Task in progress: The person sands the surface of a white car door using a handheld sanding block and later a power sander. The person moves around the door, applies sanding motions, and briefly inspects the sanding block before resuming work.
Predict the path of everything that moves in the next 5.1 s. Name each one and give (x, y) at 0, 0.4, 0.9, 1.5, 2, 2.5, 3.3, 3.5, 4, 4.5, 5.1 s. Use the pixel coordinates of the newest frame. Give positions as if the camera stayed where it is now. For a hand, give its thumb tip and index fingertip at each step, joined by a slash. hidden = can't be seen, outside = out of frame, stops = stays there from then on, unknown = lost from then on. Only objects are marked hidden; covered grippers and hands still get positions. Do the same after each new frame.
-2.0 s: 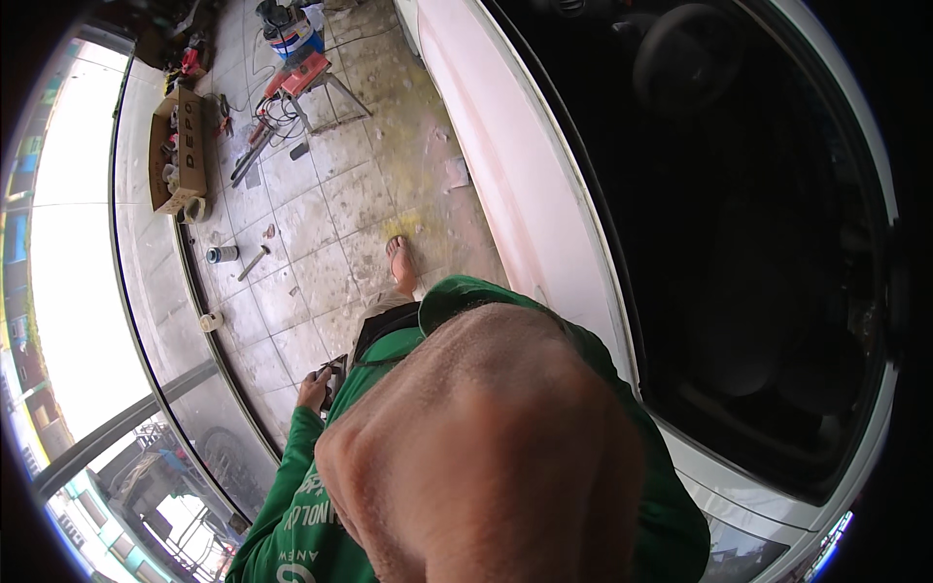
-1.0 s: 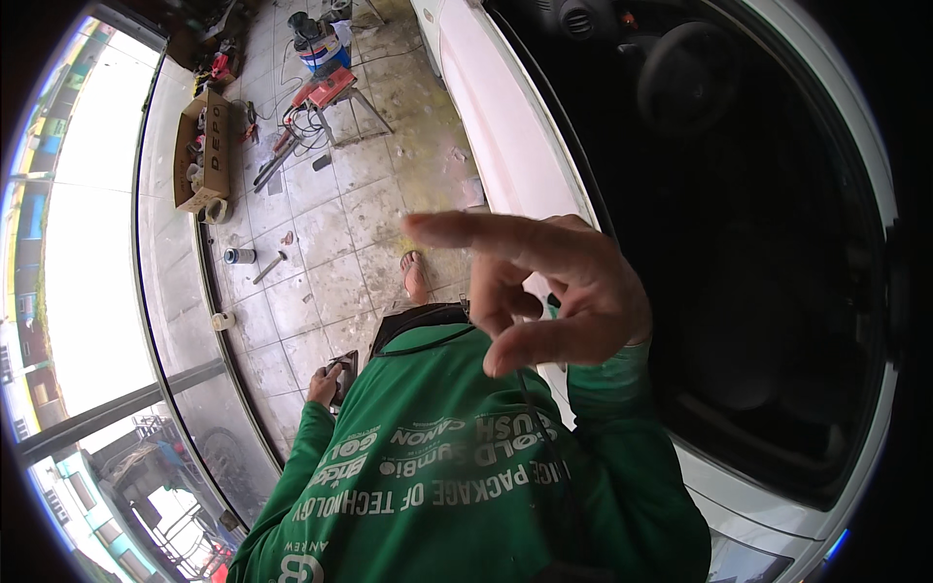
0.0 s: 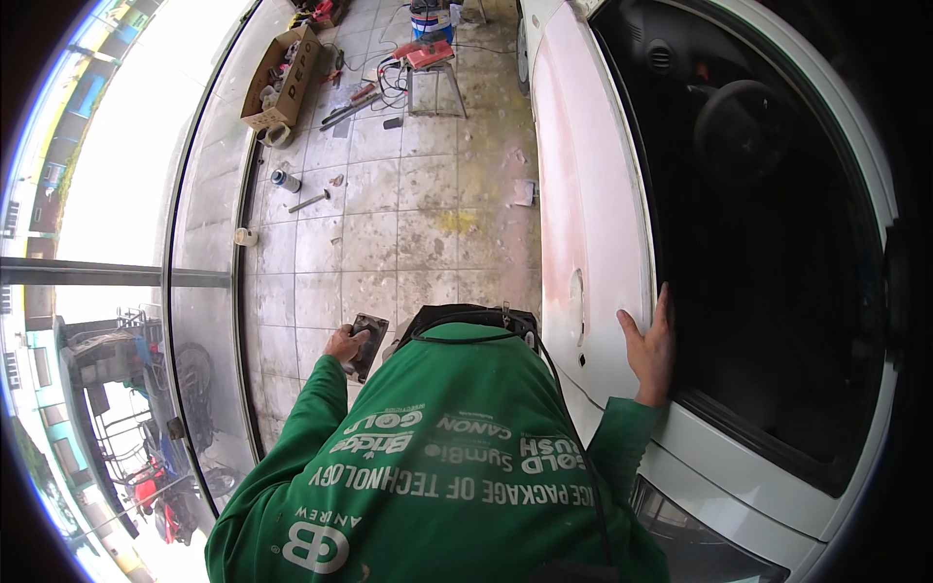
dark hand sanding block: (366, 347) (346, 396) (328, 413) (346, 436) (285, 321) (310, 301) (337, 146) (378, 81) (448, 36) (529, 135) (501, 161)
left hand: (367, 331)/(357, 337) (346, 384)/(337, 382) (327, 407)/(322, 407) (343, 425)/(340, 430) (284, 306)/(281, 314) (315, 293)/(308, 298) (341, 137)/(336, 146) (381, 74)/(380, 84) (422, 24)/(436, 32) (424, 54)/(418, 53) (422, 57)/(421, 59)
right hand: (623, 312)/(669, 284) (643, 313)/(678, 273) (645, 306)/(684, 270) (658, 310)/(701, 277) (654, 288)/(689, 296) (651, 284)/(688, 300) (455, 121)/(481, 119) (423, 89)/(447, 89) (436, 62)/(440, 69) (514, 135)/(518, 151) (487, 158)/(492, 175)

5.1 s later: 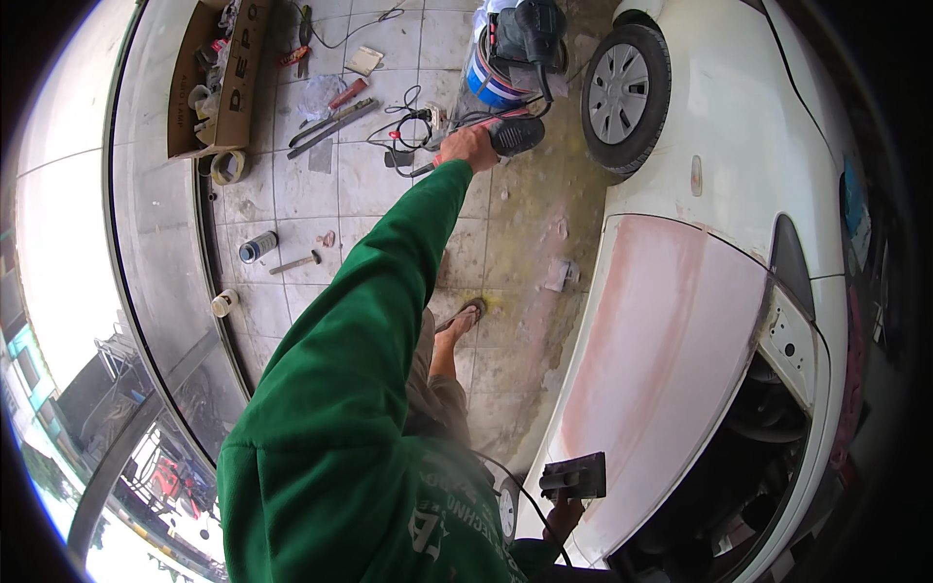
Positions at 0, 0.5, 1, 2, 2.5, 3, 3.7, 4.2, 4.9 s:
dark hand sanding block: (574, 478) (590, 471) (684, 449) (729, 342) stops
red power sander: (499, 138) (509, 160) (516, 218) (609, 364) (614, 346) (620, 360) (637, 290) (622, 266) (638, 286)
left hand: (484, 151)/(478, 142) (488, 177)/(483, 169) (491, 248)/(483, 220) (593, 384)/(590, 356) (602, 361)/(594, 338) (604, 382)/(598, 356) (628, 308)/(618, 287) (615, 278)/(602, 265) (628, 302)/(617, 281)
right hand: (565, 485)/(563, 482) (578, 479)/(580, 472) (673, 465)/(681, 453) (737, 352)/(752, 326) (738, 363)/(759, 337) (739, 358)/(759, 332) stops

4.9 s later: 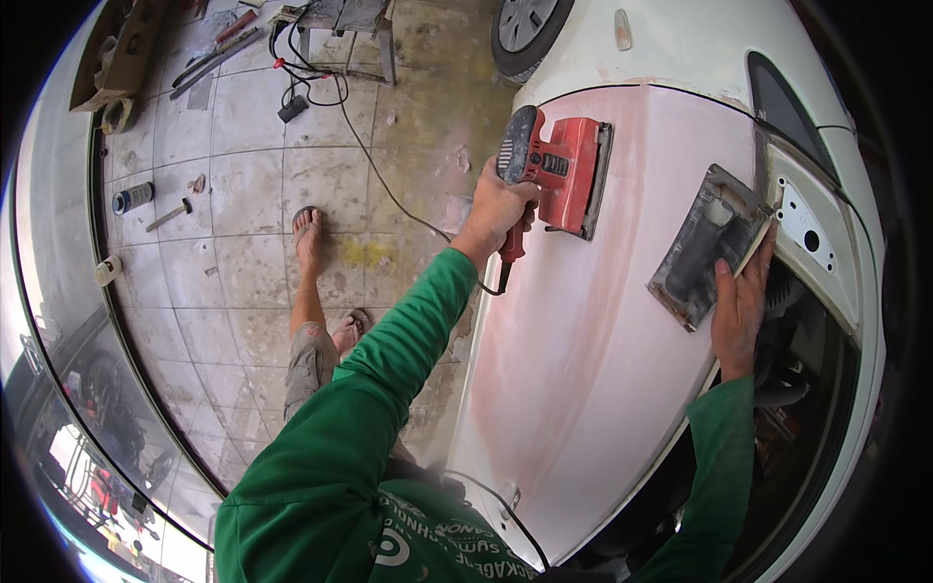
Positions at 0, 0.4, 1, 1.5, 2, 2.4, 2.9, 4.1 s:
red power sander: (553, 173) (562, 266) (522, 171) (526, 293) (517, 199) (485, 235) (349, 244) (344, 22)
left hand: (537, 192)/(518, 167) (542, 299)/(526, 260) (507, 186)/(492, 166) (504, 322)/(492, 286) (504, 221)/(502, 198) (468, 258)/(466, 235) (339, 267)/(332, 240) (316, 48)/outside

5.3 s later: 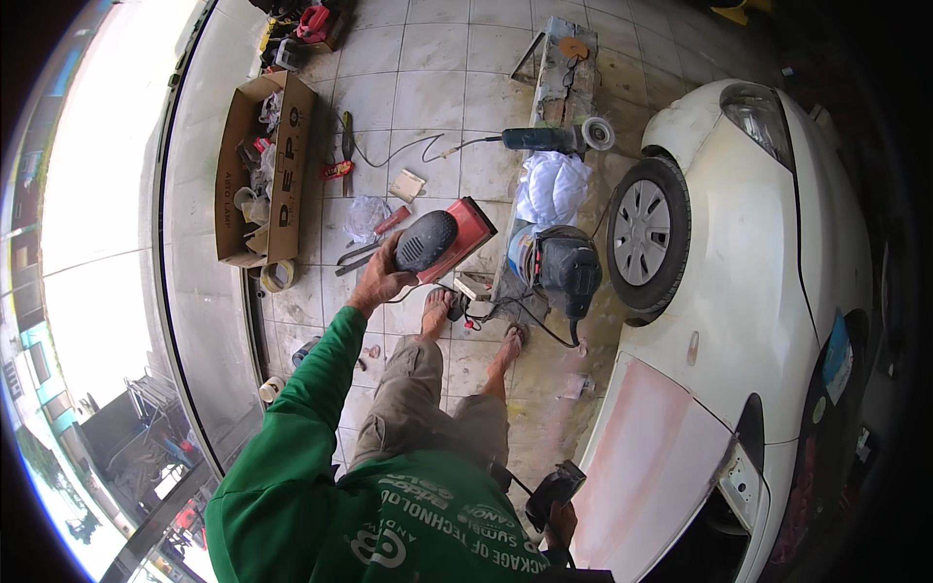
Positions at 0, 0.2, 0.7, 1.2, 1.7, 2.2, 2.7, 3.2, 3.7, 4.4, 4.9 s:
dark hand sanding block: (554, 494) (528, 505) (501, 490) (476, 527) (525, 484) (645, 424) (813, 267) hidden hidden hidden hidden
red power sander: (440, 242) (471, 192) (541, 90) (571, 108) stops
dark-framed eyeglasses: hidden hidden hidden (601, 128) (601, 128) (601, 128) (601, 128) (598, 126) (596, 124) (642, 125) (582, 78)
left hand: (414, 281)/(416, 236) (447, 223)/(448, 181) (516, 104)/(520, 76) (566, 109)/(565, 85) (529, 126)/(532, 88) (354, 422)/(352, 409) (415, 134)/(418, 124) (605, 109)/(610, 110) (582, 132)/(583, 133) (641, 124)/(638, 123) (573, 83)/(571, 80)
right hand: (558, 501)/(559, 496) (525, 510)/(525, 515) (494, 502)/(503, 502) (471, 532)/(472, 534) (523, 491)/(525, 495) (653, 434)/(648, 435) (813, 290)/(819, 285) (804, 270)/(800, 278) (786, 288)/(785, 301) (781, 295)/(783, 306) (787, 280)/(792, 291)

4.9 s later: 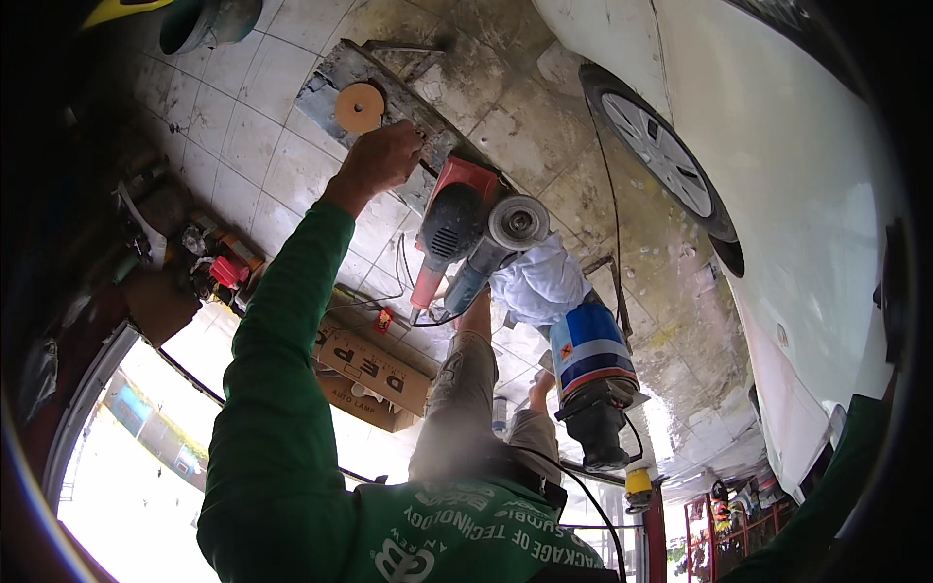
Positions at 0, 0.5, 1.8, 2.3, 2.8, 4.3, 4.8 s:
dark hand sanding block: hidden hidden (527, 437) (524, 427) (521, 423) (530, 444) (578, 472)
dark-framed eyeglasses: (418, 143) (428, 168) hidden hidden hidden hidden hidden
black plug with cord: hidden hidden (544, 376) (530, 382) (527, 381) (529, 367) (530, 406)
left hand: (420, 151)/(414, 150) (407, 176)/(407, 160) (548, 379)/(543, 351) (550, 377)/(545, 372) (552, 373)/(544, 372) (518, 393)/(513, 386) (513, 415)/(509, 412)

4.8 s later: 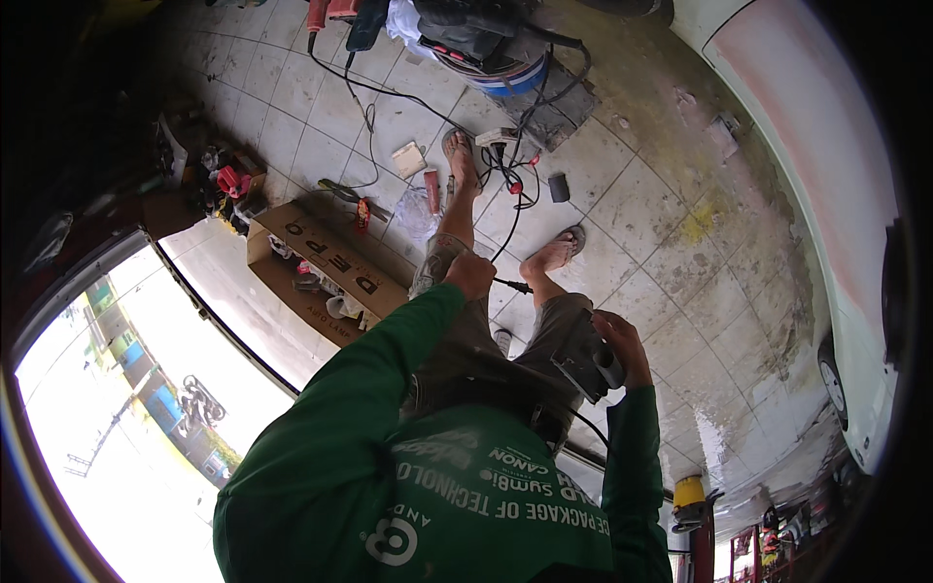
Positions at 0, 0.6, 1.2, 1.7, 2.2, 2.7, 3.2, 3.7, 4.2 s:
dark hand sanding block: (588, 361) (522, 294) (522, 246) (532, 246) (551, 231) (549, 231) (538, 236) (568, 243) (542, 237)
black plug with cord: (519, 287) (507, 231) (483, 242) (540, 186) (549, 192) (527, 191) (506, 192) (230, 249) (316, 280)
cord with red plug: (516, 187) (516, 187) (523, 204) (527, 204) (525, 210) (528, 206) (532, 202) (564, 211) (537, 204)
left hand: (484, 277)/(481, 276) (478, 233)/(475, 231) (473, 240)/(474, 241) (536, 195)/(535, 187) (542, 196)/(546, 187) (543, 206)/(546, 201) (505, 189)/(508, 192) (232, 229)/(236, 227) (329, 274)/(331, 277)
right hand: (598, 318)/(594, 315) (515, 258)/(543, 239) (520, 217)/(526, 220) (528, 214)/(540, 214) (547, 196)/(541, 204) (540, 210)/(543, 207) (535, 200)/(540, 203) (576, 203)/(577, 210) (546, 201)/(548, 206)

